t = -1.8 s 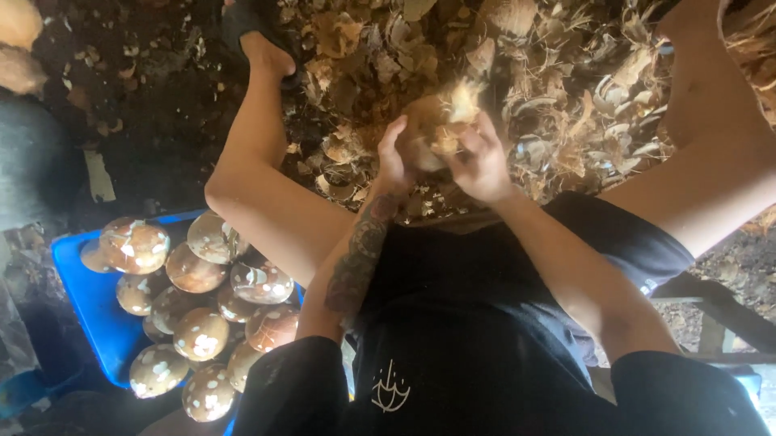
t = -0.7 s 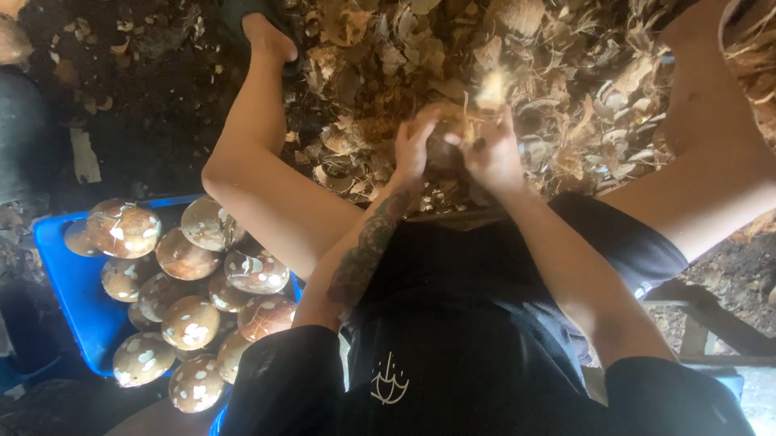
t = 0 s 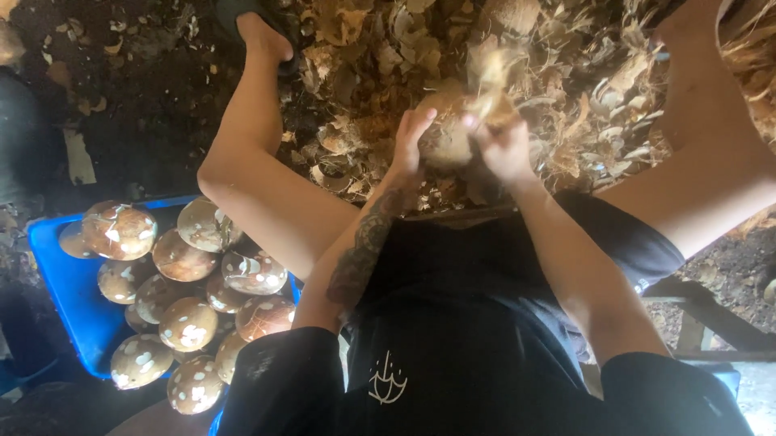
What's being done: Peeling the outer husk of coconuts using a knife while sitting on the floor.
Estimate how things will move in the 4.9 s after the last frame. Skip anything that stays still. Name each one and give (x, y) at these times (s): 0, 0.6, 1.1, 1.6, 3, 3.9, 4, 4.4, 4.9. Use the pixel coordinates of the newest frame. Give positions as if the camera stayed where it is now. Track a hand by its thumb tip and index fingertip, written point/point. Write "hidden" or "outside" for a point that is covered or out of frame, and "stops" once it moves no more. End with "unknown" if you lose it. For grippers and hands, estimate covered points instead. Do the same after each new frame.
brown coconut: (445, 131) (459, 150) (446, 140) (450, 158) (446, 152) (445, 169) (446, 168) (438, 162) (442, 158)
tuft of coconut husk fibers: (492, 82) (532, 87) (498, 83) (531, 68) (530, 67) (493, 81) (497, 77) (537, 64) (503, 96)
left hand: (440, 112)/(432, 120) (455, 119)/(475, 123) (435, 113)/(450, 118) (448, 129)/(457, 127) (428, 118)/(455, 113) (450, 159)/(459, 133) (453, 160)/(463, 132) (411, 128)/(452, 124) (419, 117)/(451, 121)
right hand: (486, 105)/(483, 107) (507, 85)/(496, 97) (494, 168)/(475, 119) (500, 109)/(490, 93) (484, 112)/(487, 106) (450, 144)/(454, 137) (461, 133)/(462, 130) (491, 107)/(487, 112) (459, 114)/(473, 132)

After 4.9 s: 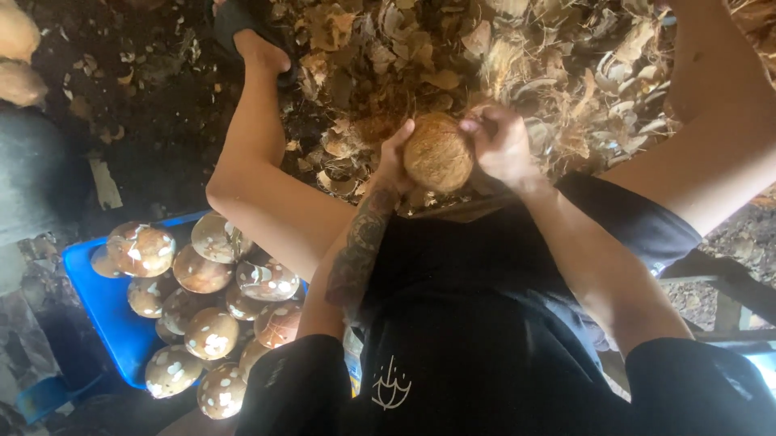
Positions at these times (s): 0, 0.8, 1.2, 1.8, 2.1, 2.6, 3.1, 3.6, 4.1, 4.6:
brown coconut: (438, 154) (428, 146) (427, 138) (424, 144) (422, 130) (419, 125) (417, 119) (412, 112) (473, 89) (536, 48)
tuft of coconut husk fibers: (490, 85) (468, 77) (510, 57) (479, 70) (497, 78) (482, 75) (458, 124) (488, 94) (689, 25) (768, 50)
left hand: (411, 116)/(445, 116) (408, 123)/(435, 110) (423, 120)/(422, 101) (412, 119)/(428, 102) (392, 103)/(416, 96) (391, 98)/(418, 97) (386, 93)/(414, 102) (378, 83)/(397, 87) (443, 68)/(462, 56) outside/(539, 8)
right hand: (448, 109)/(464, 125) (451, 127)/(455, 128) (478, 105)/(485, 115) (445, 120)/(447, 117) (459, 109)/(458, 107) (453, 121)/(442, 111) (427, 147)/(420, 143) (470, 114)/(476, 89) (613, 62)/(674, 34) outside

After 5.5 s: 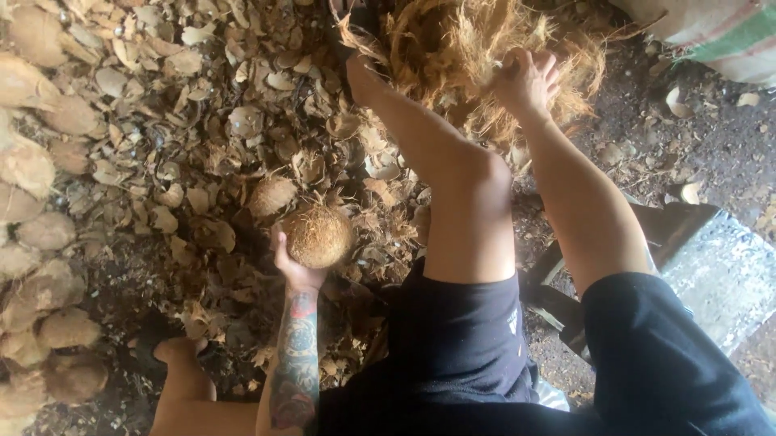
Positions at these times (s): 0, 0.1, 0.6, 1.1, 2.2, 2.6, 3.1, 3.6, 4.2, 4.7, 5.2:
brown coconut: (316, 236) (314, 245) (266, 330) (240, 385) (252, 362) (252, 379) (246, 378) (241, 383) (269, 354) (256, 362) (260, 357)
large curved knife: hidden hidden hidden hidden (306, 264) (271, 298) (270, 346) outside (270, 376) (266, 380) outside
left hand: (280, 236)/(299, 214) (278, 243)/(296, 219) (225, 340)/(246, 312) (205, 381)/(218, 360) (213, 375)/(225, 350) (208, 386)/(232, 349) (201, 396)/(228, 355) (200, 395)/(225, 367) (237, 364)/(255, 336) (225, 371)/(239, 346) (229, 373)/(244, 340)
right hand: (503, 80)/(504, 65) (503, 74)/(513, 54) (331, 144)/(323, 141) (215, 413)/(220, 366) (325, 289)/(336, 270) (287, 327)/(284, 295) (292, 380)/(288, 376) outside (283, 377)/(322, 394) (280, 380)/(315, 399) outside

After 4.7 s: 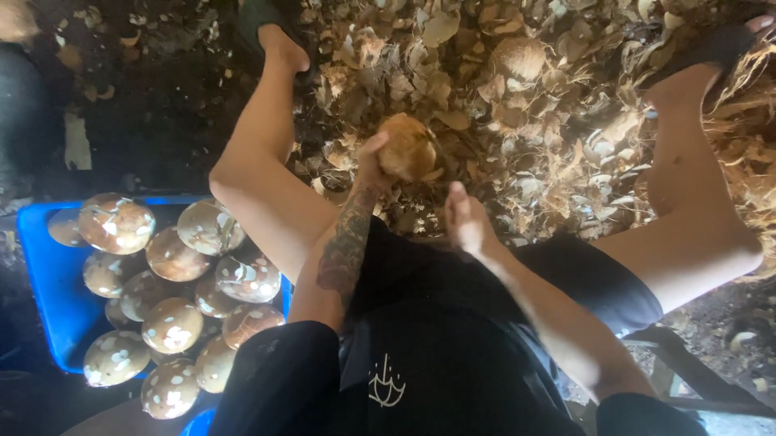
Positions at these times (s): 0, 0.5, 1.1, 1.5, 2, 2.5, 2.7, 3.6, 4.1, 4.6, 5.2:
large curved knife: (444, 172) (490, 198) (497, 198) (446, 176) (470, 178) (474, 193) (435, 177) (434, 170) (442, 181) (435, 165) (465, 155)
right hand: (460, 187)/(453, 228) (534, 247)/(469, 260) (549, 219)/(479, 257) (455, 194)/(455, 236) (465, 229)/(457, 228) (490, 250)/(455, 256) (446, 201)/(446, 231) (439, 192)/(442, 226) (461, 254)/(441, 246) (440, 192)/(441, 218) (483, 202)/(447, 228)

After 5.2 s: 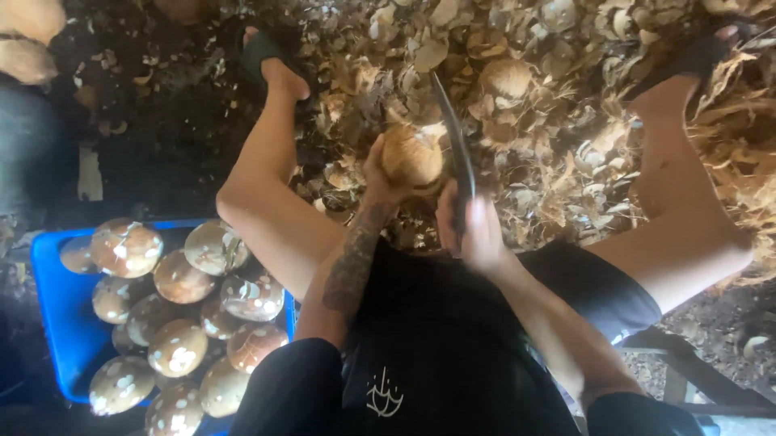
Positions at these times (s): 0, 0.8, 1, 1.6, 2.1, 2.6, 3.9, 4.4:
large curved knife: (460, 163) (447, 180) (465, 178) (474, 167) (461, 175) (441, 183) (445, 173) (447, 166)
left hand: (376, 137)/(403, 136) (383, 129)/(404, 134) (374, 131)/(400, 133) (382, 141)/(412, 136) (384, 146)/(409, 147) (388, 140)/(416, 143) (395, 137)/(411, 141) (388, 139)/(406, 141)
right hand: (479, 206)/(447, 234) (454, 185)/(448, 227) (494, 165)/(460, 212) (476, 178)/(462, 199) (457, 181)/(454, 196) (442, 189)/(448, 203) (453, 194)/(449, 220) (445, 192)/(446, 196)

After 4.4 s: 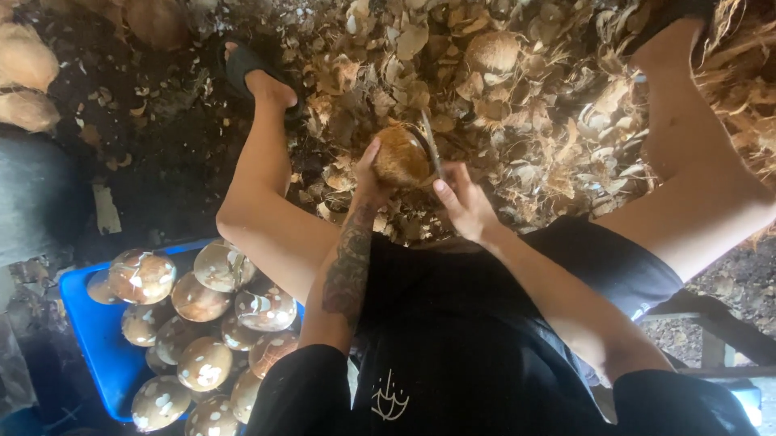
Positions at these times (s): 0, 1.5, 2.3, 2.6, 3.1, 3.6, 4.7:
large curved knife: (434, 155) (495, 153) (461, 157) (458, 171) (457, 170) (468, 154) (461, 145)
left hand: (374, 135)/(394, 134) (374, 145)/(398, 139) (366, 141)/(397, 132) (364, 146)/(385, 135) (367, 142)/(384, 130) (364, 141)/(383, 123) (372, 140)/(396, 133)
right hand: (435, 183)/(438, 186) (461, 150)/(489, 150) (472, 157)/(442, 171) (457, 201)/(444, 196) (467, 223)/(447, 205) (483, 226)/(460, 215) (446, 165)/(446, 179)

